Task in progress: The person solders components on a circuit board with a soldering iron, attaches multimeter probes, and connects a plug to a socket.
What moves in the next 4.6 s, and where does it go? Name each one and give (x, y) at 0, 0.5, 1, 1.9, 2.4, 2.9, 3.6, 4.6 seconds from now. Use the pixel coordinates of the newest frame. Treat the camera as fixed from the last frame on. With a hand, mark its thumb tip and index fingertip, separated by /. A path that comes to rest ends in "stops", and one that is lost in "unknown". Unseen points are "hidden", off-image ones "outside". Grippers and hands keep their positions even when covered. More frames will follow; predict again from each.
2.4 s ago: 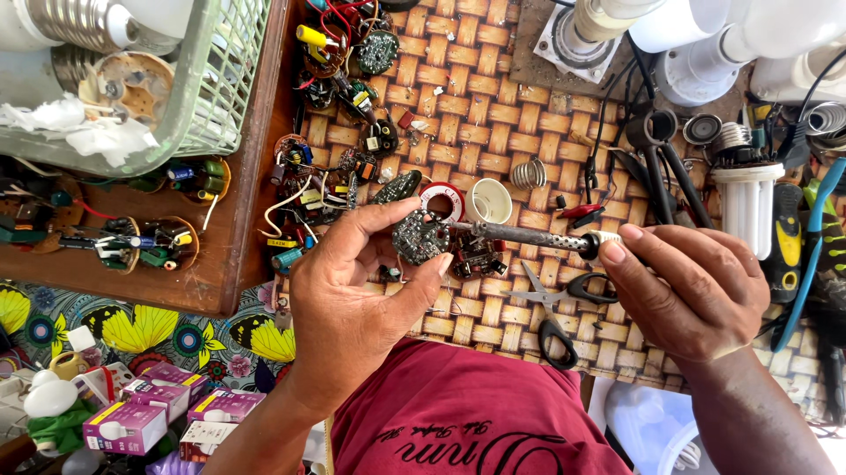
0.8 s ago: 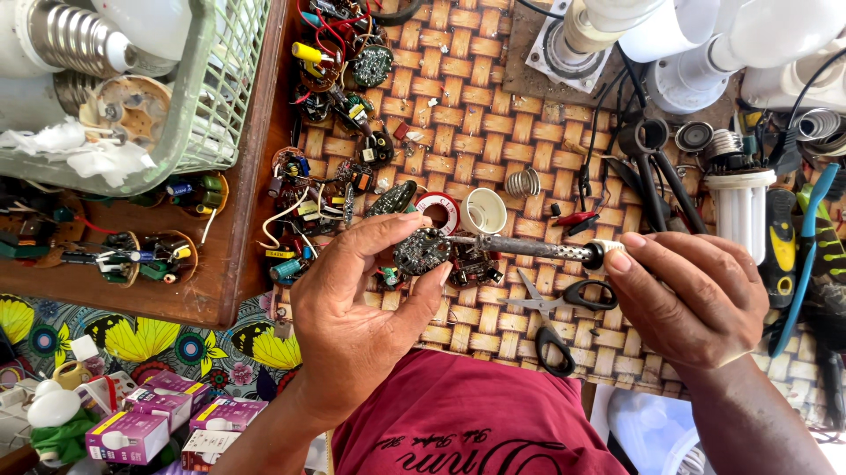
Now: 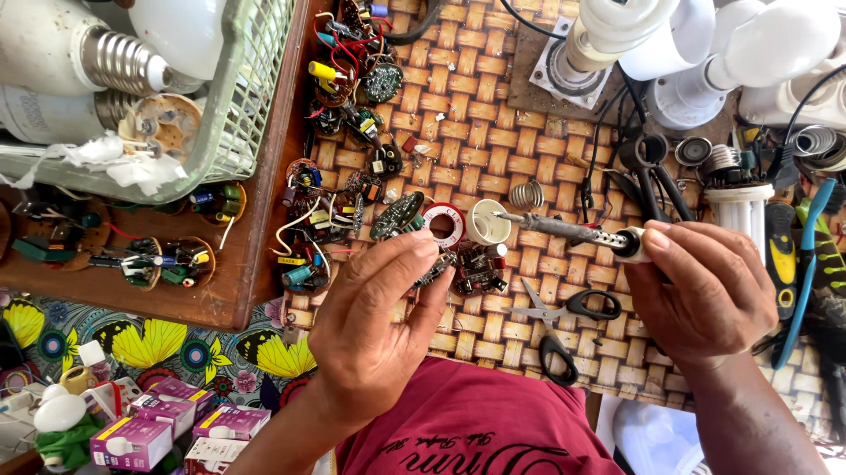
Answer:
small round circuit board: (431, 268) (419, 242) (375, 211) (469, 278) (605, 280) (644, 269) (722, 251) (670, 235)
soldering iron with white and black handle: (624, 243) (621, 225) (533, 108) (497, 94) stops
left hand: (448, 272)/(429, 252) (437, 265)/(408, 216) (367, 246)/(370, 181) (436, 294)/(485, 247) (576, 292)/(610, 253) (624, 273)/(650, 251) (707, 233)/(714, 253) (661, 223)/(672, 237)
right hand: (636, 246)/(649, 243) (619, 235)/(649, 215) (545, 143)/(534, 77) (555, 161)/(555, 116) (687, 311)/(692, 293) (680, 322)/(684, 305) (702, 327)/(707, 309) (701, 323)/(703, 309)

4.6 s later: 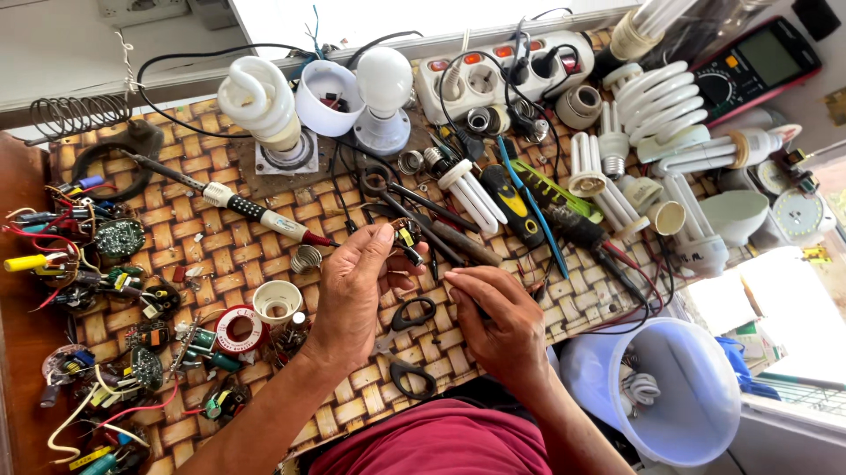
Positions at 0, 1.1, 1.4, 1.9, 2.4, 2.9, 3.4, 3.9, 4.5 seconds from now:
small round circuit board: (404, 236) (417, 250) (439, 265) (476, 267) (491, 262) (486, 265) stops
blue toothbrush: (531, 205) (531, 205) (531, 205) (530, 198) (547, 184) (562, 181) stops
red alligator clip test lead: hidden hidden hidden (525, 282) (525, 282) (525, 282) (539, 285) (543, 276) (532, 275)
left hand: (389, 232)/(410, 236) (400, 242)/(419, 241) (424, 255)/(438, 255) (464, 252)/(476, 257) (480, 248)/(481, 259) (475, 250)/(486, 257) stops
right hand: (454, 288)/(445, 278) (565, 274)/(560, 260) (539, 292)/(529, 268) (557, 278)/(560, 257) (590, 224)/(602, 203) (545, 285)/(535, 263) (575, 270)/(574, 254) (559, 268)/(573, 244) (548, 279)/(546, 269)

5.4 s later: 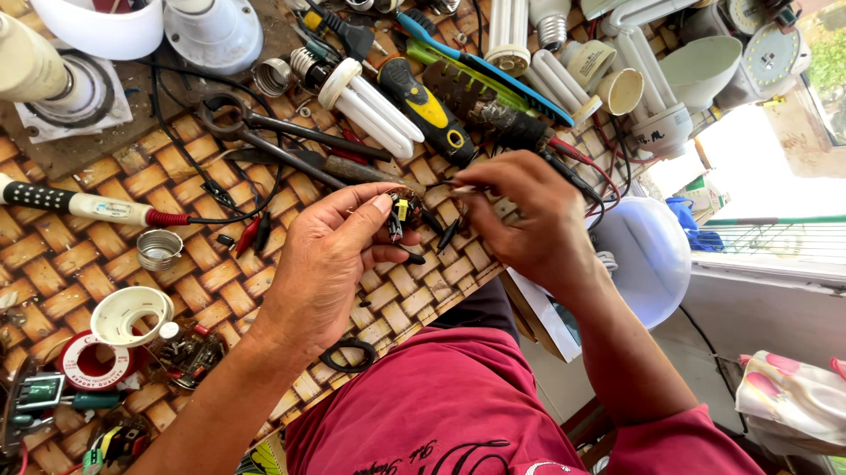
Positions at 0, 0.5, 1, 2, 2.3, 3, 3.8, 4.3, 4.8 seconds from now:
small round circuit board: (403, 210) (415, 215) (435, 214) (415, 208) (421, 211) (429, 215) (426, 215) stops
red alligator clip test lead: (465, 195) (473, 216) (471, 200) (452, 202) stops
left hand: (386, 202)/(403, 190) (398, 208)/(419, 195) (419, 209)/(430, 193) (399, 198)/(419, 185) (406, 205)/(422, 189) (418, 209)/(434, 194) (409, 204)/(428, 192) (408, 202)/(425, 188) (405, 204)/(422, 188)
right hand: (466, 192)/(458, 179) (490, 206)/(490, 192) (477, 205)/(469, 185) (472, 196)/(461, 186) (478, 190)/(464, 187) (475, 192)/(459, 190) (469, 196)/(459, 186) (466, 198)/(460, 187) (459, 204)/(458, 186)

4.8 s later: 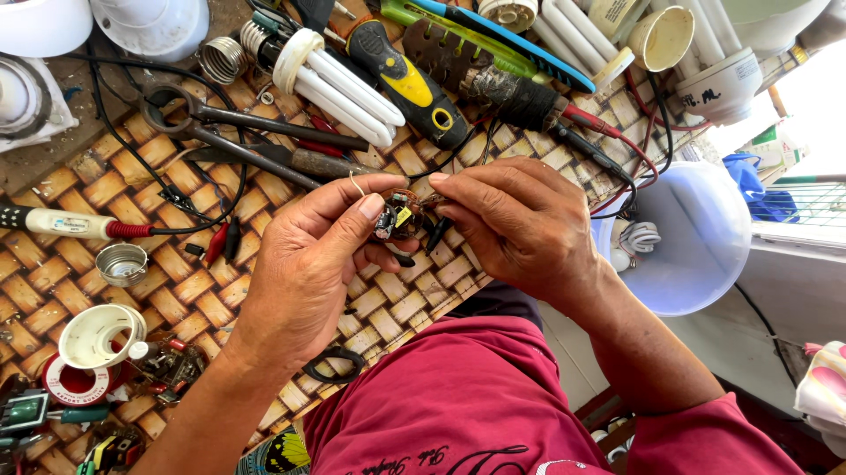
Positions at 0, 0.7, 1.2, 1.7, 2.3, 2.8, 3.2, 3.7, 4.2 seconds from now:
black alligator clip test lead: (436, 234) (436, 234) (436, 234) (436, 234) (436, 234) (435, 239) (451, 227) (445, 210) (438, 205)
right hand: (441, 203)/(438, 183) (448, 197)/(438, 192) (512, 171)/(506, 164) (462, 220)/(449, 203) (462, 235)/(446, 209) (432, 249)/(435, 221) (445, 233)/(457, 217) (444, 211)/(449, 196) (447, 202)/(452, 200)

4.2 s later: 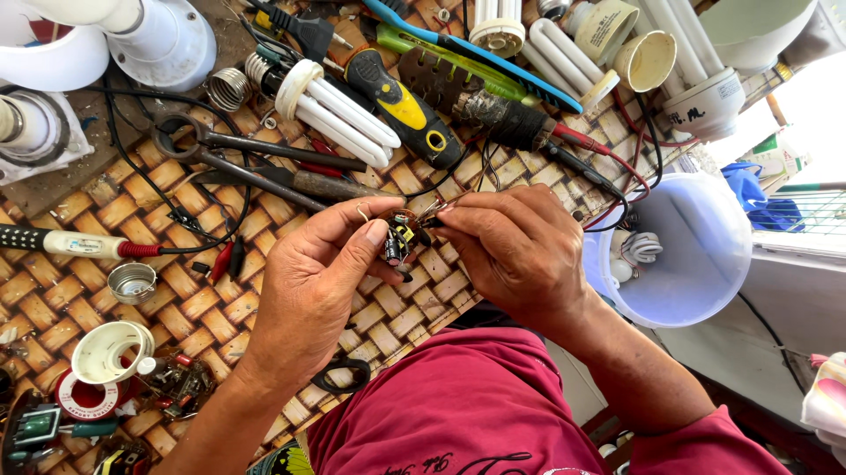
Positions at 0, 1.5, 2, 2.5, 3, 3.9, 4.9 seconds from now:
small round circuit board: (403, 234) (391, 213) (397, 213) (401, 209) (406, 214) (413, 216) (428, 207)
black alligator clip test lead: (432, 222) (428, 205) (438, 198) (443, 187) (445, 188) (453, 187) (465, 186)
left hand: (381, 229)/(401, 204) (367, 207)/(385, 185) (375, 207)/(388, 184) (377, 205)/(389, 185) (383, 213)/(391, 191) (389, 214)/(397, 192) (406, 201)/(412, 184)
right hand: (440, 220)/(445, 218) (456, 248)/(453, 215) (451, 225)/(451, 217) (450, 214)/(456, 203) (459, 212)/(453, 206) (447, 222)/(457, 205) (477, 216)/(472, 210)

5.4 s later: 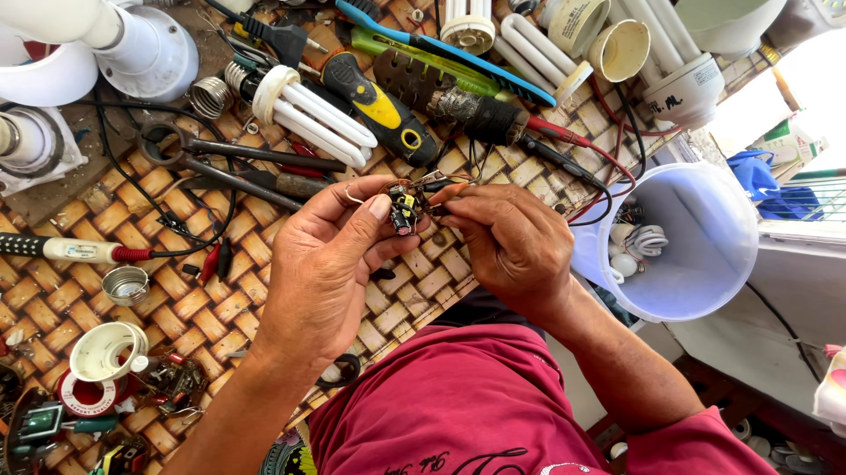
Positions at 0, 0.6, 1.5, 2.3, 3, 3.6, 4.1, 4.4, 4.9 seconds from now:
small round circuit board: (406, 206) (411, 207) (425, 232) (436, 244) (434, 246) (413, 249) stops
red alligator clip test lead: hidden hidden (443, 211) (447, 226) (451, 228) hidden hidden hidden hidden
black alligator clip test lead: (438, 185) (439, 185) (432, 211) (432, 227) (437, 226) hidden hidden hidden hidden
left hand: (382, 204)/(391, 185) (387, 206)/(393, 185) (403, 238)/(404, 206) (419, 267)/(416, 241) (412, 258)/(414, 241) (306, 243)/(295, 220) (302, 253)/(286, 247) (311, 256)/(279, 245) (298, 261)/(283, 243)
right hand: (453, 210)/(452, 208) (451, 213)/(451, 209) (438, 257)/(434, 247) (450, 280)/(446, 258) (435, 302)/(435, 263) (392, 219)/(389, 205) (355, 217)/(341, 202) (340, 225)/(330, 211) (357, 201)/(353, 180)

